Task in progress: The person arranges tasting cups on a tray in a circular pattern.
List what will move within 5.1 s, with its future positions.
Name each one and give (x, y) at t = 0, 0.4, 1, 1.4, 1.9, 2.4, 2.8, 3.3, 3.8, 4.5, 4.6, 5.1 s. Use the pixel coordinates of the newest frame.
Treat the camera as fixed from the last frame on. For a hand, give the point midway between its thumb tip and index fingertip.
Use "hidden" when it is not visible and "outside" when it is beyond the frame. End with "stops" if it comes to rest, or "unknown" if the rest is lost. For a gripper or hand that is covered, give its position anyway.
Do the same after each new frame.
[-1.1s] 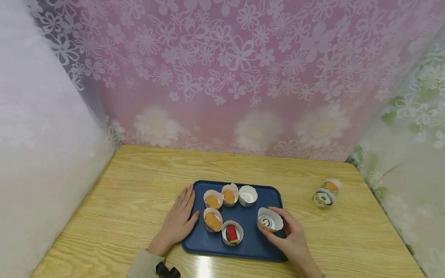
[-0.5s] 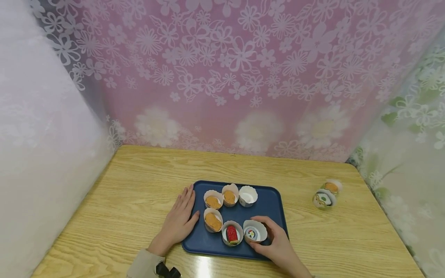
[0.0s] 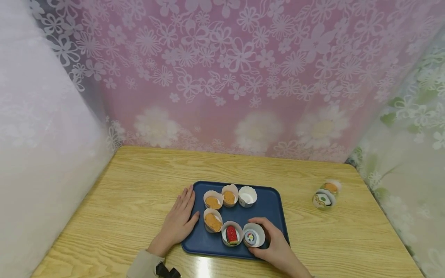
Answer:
patterned paper cup with white and green sweet: (323, 199) (323, 199) (323, 199) (323, 199) (323, 199) (323, 199) (324, 198) (323, 198) (323, 199) (322, 200) (320, 199) (302, 202)
right hand: (252, 233) (251, 232) (254, 230) (270, 217) (309, 198) (336, 194) (335, 196) (329, 196) (326, 196) (325, 196) (323, 196) (306, 200)

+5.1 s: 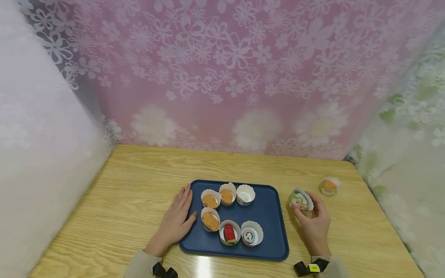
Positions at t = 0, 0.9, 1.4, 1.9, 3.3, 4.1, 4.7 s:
patterned paper cup with white and green sweet: (300, 201) (269, 220) (267, 223) stops
green patterned paper cup with orange snack: (330, 186) (330, 186) (330, 186) (330, 186) (330, 186) (329, 186) (319, 187)
right hand: (304, 198) (270, 219) (268, 222) (274, 217) (338, 179) (333, 182) (323, 183)

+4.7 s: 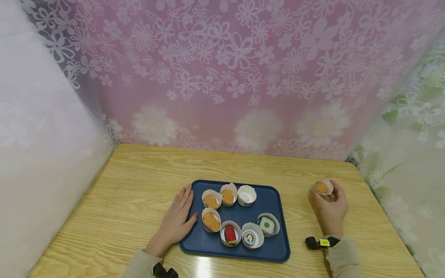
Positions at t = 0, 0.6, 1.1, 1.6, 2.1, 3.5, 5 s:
green patterned paper cup with orange snack: (321, 188) (298, 185) (274, 193) (265, 200) (262, 203) (262, 204) hidden
right hand: (325, 185) (301, 181) (276, 190) (266, 196) (263, 199) (261, 201) unknown

